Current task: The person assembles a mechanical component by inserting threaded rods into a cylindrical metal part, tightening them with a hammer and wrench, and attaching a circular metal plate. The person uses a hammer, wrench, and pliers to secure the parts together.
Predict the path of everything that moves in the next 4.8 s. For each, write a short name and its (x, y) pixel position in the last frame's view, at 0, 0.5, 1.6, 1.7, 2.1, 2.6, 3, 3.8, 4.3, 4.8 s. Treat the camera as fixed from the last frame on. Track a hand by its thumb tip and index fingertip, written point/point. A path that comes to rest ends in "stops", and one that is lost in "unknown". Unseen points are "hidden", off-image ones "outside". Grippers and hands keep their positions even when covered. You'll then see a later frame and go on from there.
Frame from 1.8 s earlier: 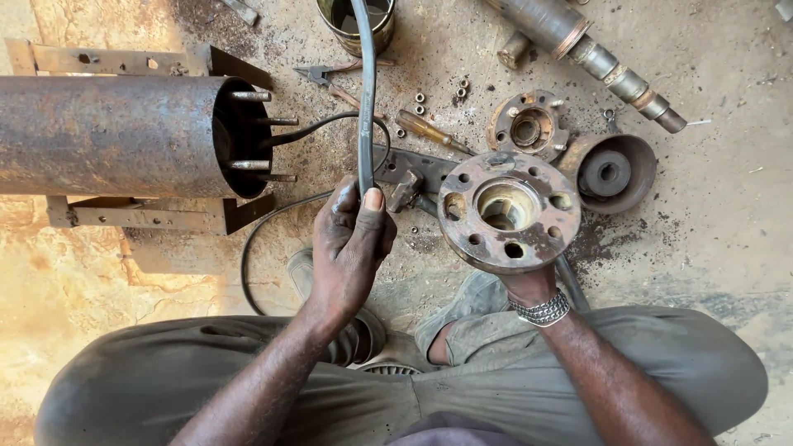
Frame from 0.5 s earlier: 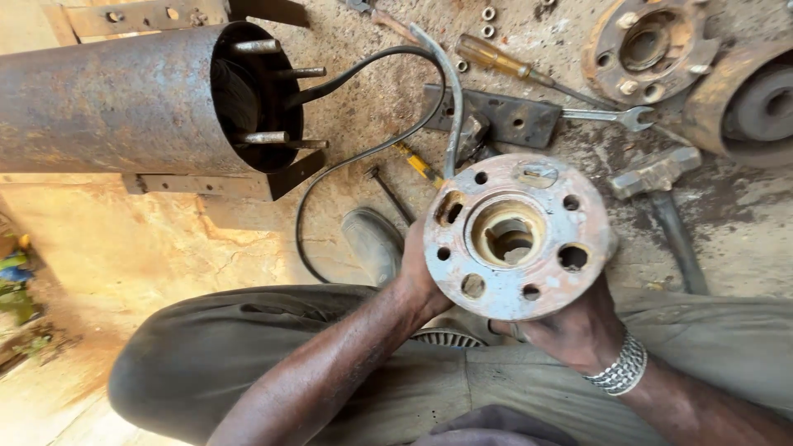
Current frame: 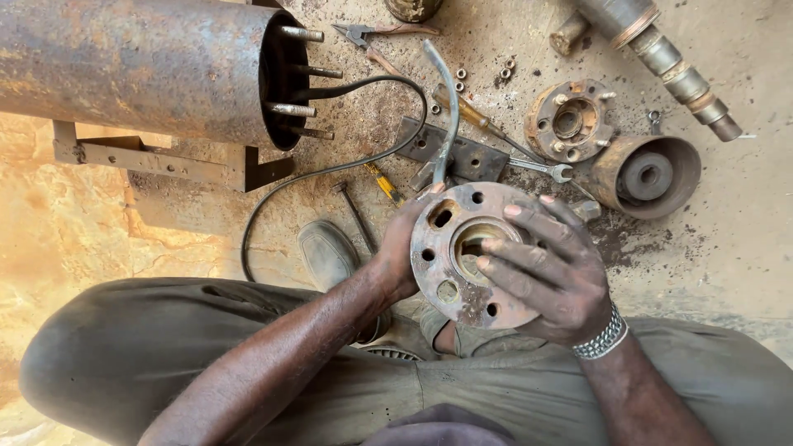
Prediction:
round flanged metal bearing housing: (483, 254) (617, 199) (650, 199) (638, 200) (610, 209) (603, 220) (579, 217) (614, 196) (642, 201) (600, 173)
flat black electrical cable: (341, 167) (430, 177) (239, 401) (243, 388) (274, 364) (254, 318) (360, 244) (348, 268) (504, 226) (319, 277)
left hand: (433, 203)/(462, 205) (392, 222)/(368, 256) (457, 385)/(433, 390) (461, 371)/(438, 381) (474, 348)/(452, 354) (460, 294)/(427, 292) (500, 208)/(482, 193) (491, 195)/(469, 197) (473, 200)/(464, 204) (539, 255)/(560, 168)
right hand: (482, 282)/(493, 250) (672, 197)/(680, 165) (712, 199)/(714, 168) (697, 199)/(707, 169) (653, 206)/(666, 190) (679, 217)/(651, 174) (662, 222)/(642, 176) (691, 200)/(665, 160) (734, 216)/(708, 164) (651, 177)/(652, 157)

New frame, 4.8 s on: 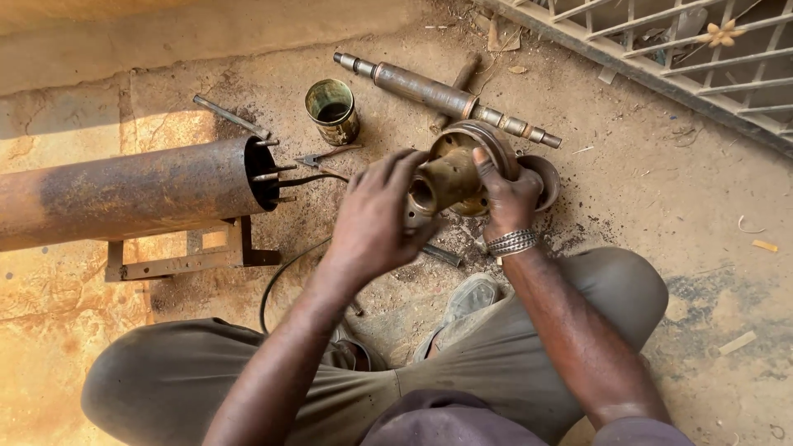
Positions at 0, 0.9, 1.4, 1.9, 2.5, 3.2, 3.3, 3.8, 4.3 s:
round flanged metal bearing housing: (461, 171) (382, 222) (389, 196) (434, 174) (429, 177) (440, 175) (421, 175) (375, 180) (374, 178)
flat black electrical cable: (291, 260) (499, 159) (551, 188) (547, 148) (505, 121) (371, 192) (361, 190) (455, 128) (446, 121)
left hand: (428, 213)/(410, 155) (364, 239)/(364, 199) (372, 203)/(371, 174) (421, 200)/(419, 153) (399, 186)/(354, 160) (331, 182)/(341, 189) (331, 182)/(340, 188) (281, 195)/(291, 189) (283, 190)/(289, 196)
right hand: (480, 157)/(489, 156) (567, 111)/(587, 123) (625, 119)/(598, 104) (570, 145)/(574, 137) (437, 183)/(447, 167) (449, 183)/(457, 172) (430, 183)/(437, 174) (377, 185)/(385, 174) (381, 188)/(387, 176)

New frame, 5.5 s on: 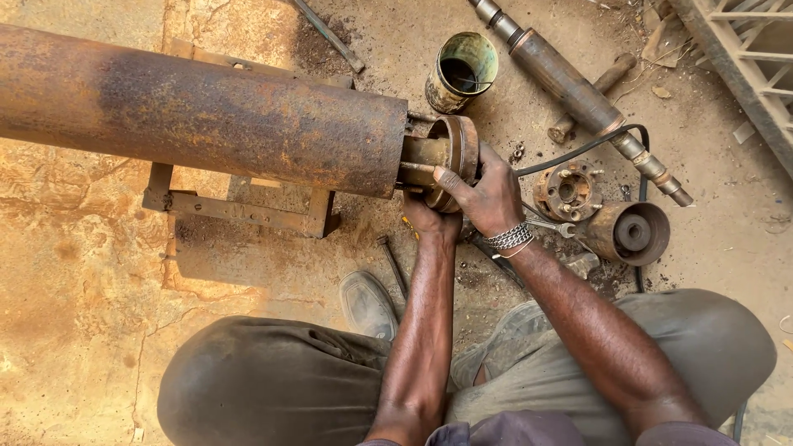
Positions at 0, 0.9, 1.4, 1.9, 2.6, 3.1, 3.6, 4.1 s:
round flanged metal bearing housing: (449, 162) (440, 158) (434, 156) (427, 158) (395, 160) (400, 160) (395, 160) (390, 163)
left hand: (408, 169)/(424, 150) (400, 168)/(412, 155) (393, 172)/(404, 160) (385, 164)/(406, 145) (378, 222)/(368, 183) (394, 217)/(411, 105) (396, 213)/(418, 110) (401, 217)/(415, 130)
right hand: (438, 171)/(456, 155) (453, 151)/(458, 92) (440, 142)/(451, 89) (426, 214)/(446, 112) (378, 219)/(433, 119) (379, 222)/(430, 115) (368, 225)/(419, 124) (386, 225)/(405, 144)

